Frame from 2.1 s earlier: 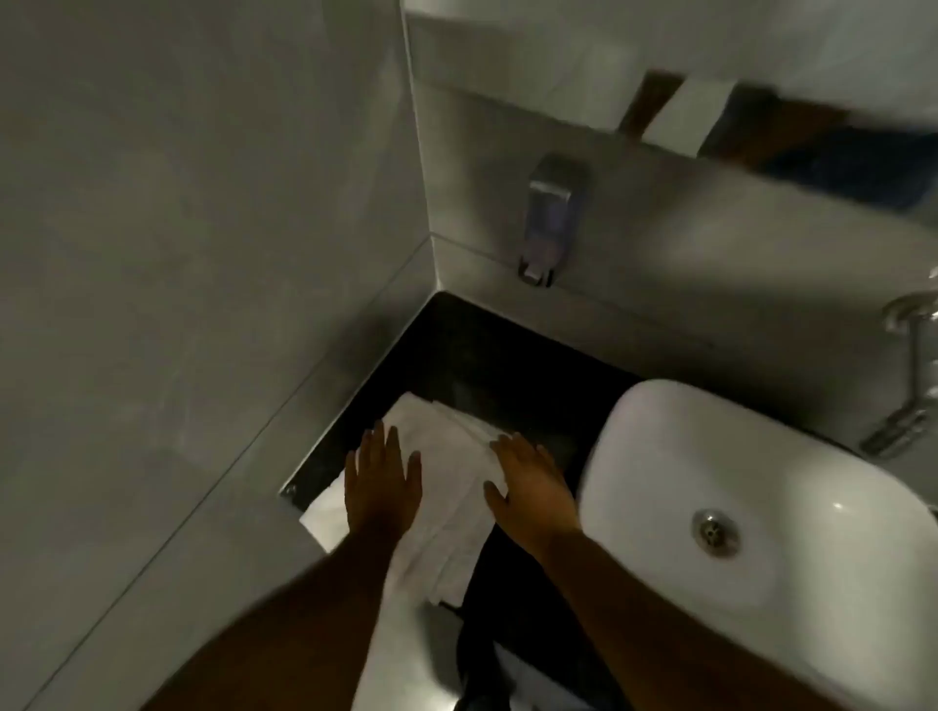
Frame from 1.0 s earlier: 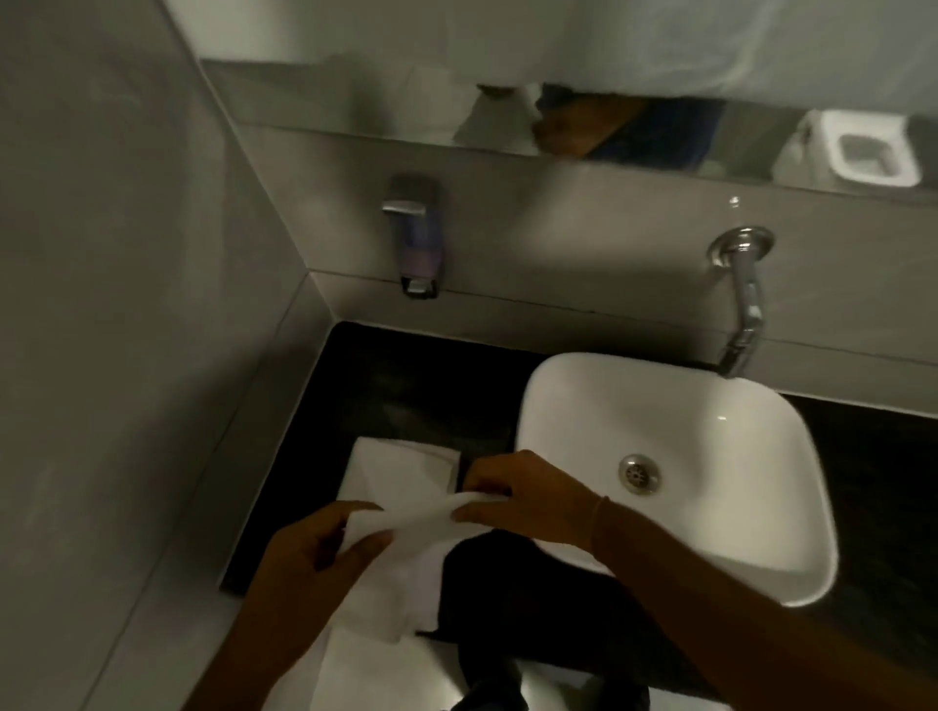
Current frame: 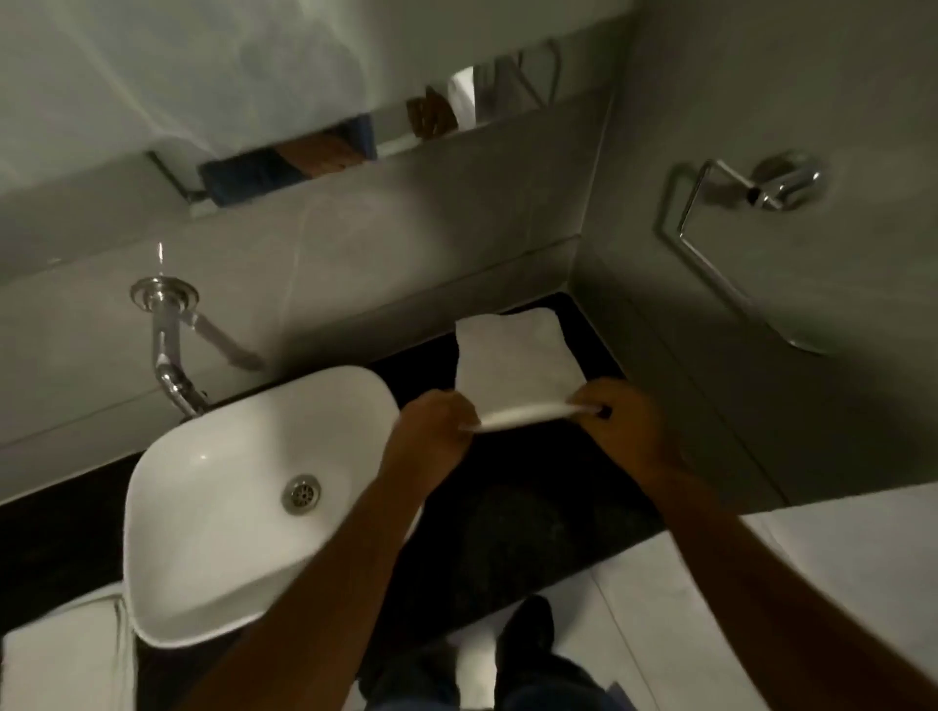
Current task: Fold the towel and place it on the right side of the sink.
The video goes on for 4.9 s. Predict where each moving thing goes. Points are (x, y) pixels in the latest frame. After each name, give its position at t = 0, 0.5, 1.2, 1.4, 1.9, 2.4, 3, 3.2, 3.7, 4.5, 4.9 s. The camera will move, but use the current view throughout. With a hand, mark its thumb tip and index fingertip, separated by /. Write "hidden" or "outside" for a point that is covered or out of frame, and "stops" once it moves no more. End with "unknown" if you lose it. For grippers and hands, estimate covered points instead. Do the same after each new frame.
white hand towel: (517, 372) (521, 473) (515, 452) (519, 449) (513, 453) (513, 446) (521, 460) (510, 458) (546, 428) (566, 313) (568, 319)
left hand: (459, 437)/(469, 429) (485, 546)/(496, 530) (507, 500)/(505, 492) (508, 498)/(500, 494) (514, 499)/(505, 494) (501, 462)/(495, 456) (511, 468)/(486, 433) (511, 460)/(464, 459) (538, 452)/(529, 439) (484, 529)/(500, 501) (414, 487)/(416, 442)
right hand: (580, 416)/(575, 411) (572, 521)/(565, 506) (534, 489)/(544, 478) (544, 496)/(536, 490) (558, 498)/(545, 478) (532, 465)/(532, 457) (524, 455)/(535, 449) (527, 451)/(530, 443) (555, 505)/(550, 450) (570, 367)/(579, 327) (460, 428)/(453, 393)

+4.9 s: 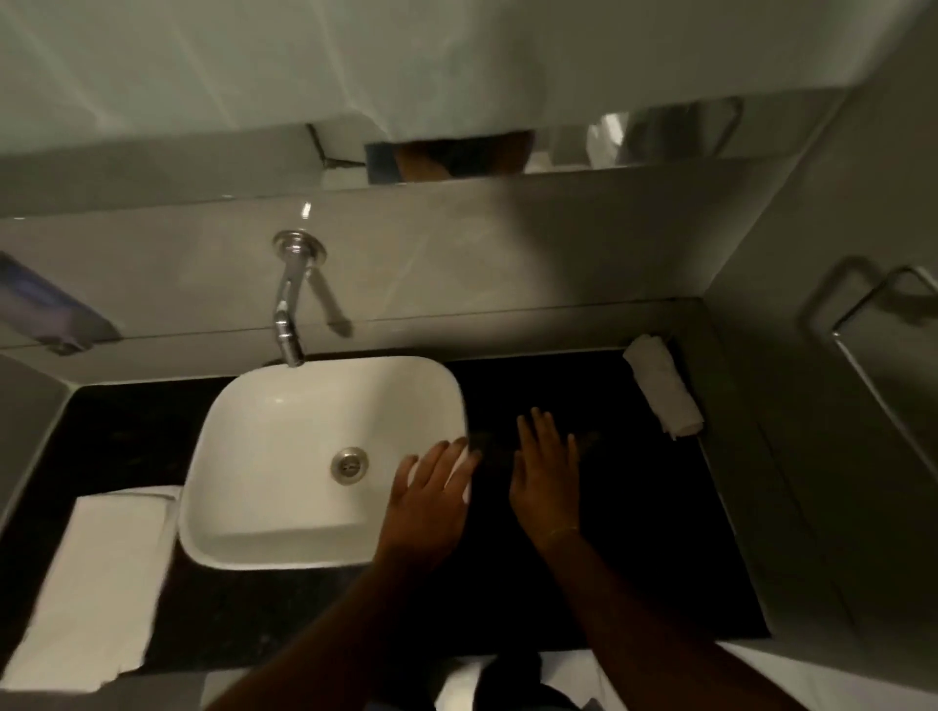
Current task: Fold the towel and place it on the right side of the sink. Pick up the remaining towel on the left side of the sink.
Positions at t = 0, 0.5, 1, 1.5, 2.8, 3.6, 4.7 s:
white hand towel: (100, 586) (100, 586) (108, 577) (137, 577) (130, 577) (123, 559) (94, 615)
left hand: (460, 502)/(474, 459) (156, 568)/(137, 546) (60, 648)/(44, 639) (125, 699)/(113, 652) (102, 649)/(88, 615) (89, 590)/(93, 581) (69, 624)/(64, 646)
right hand: (518, 459)/(521, 422) (262, 504)/(246, 475) (138, 632)/(113, 608) (172, 674)/(144, 624) (163, 649)/(144, 626) (150, 597)/(133, 567) (104, 616)/(112, 582)

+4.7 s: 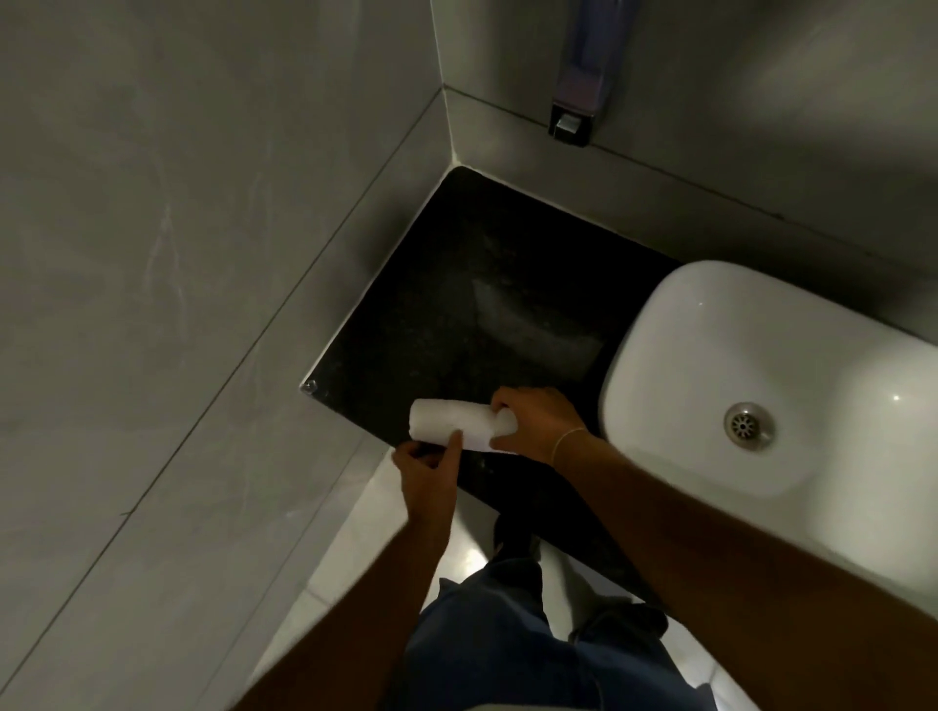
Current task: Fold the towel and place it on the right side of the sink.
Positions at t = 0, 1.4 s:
white hand towel: (463, 425) outside
left hand: (469, 434)/(438, 439) outside
right hand: (490, 442)/(493, 408) outside

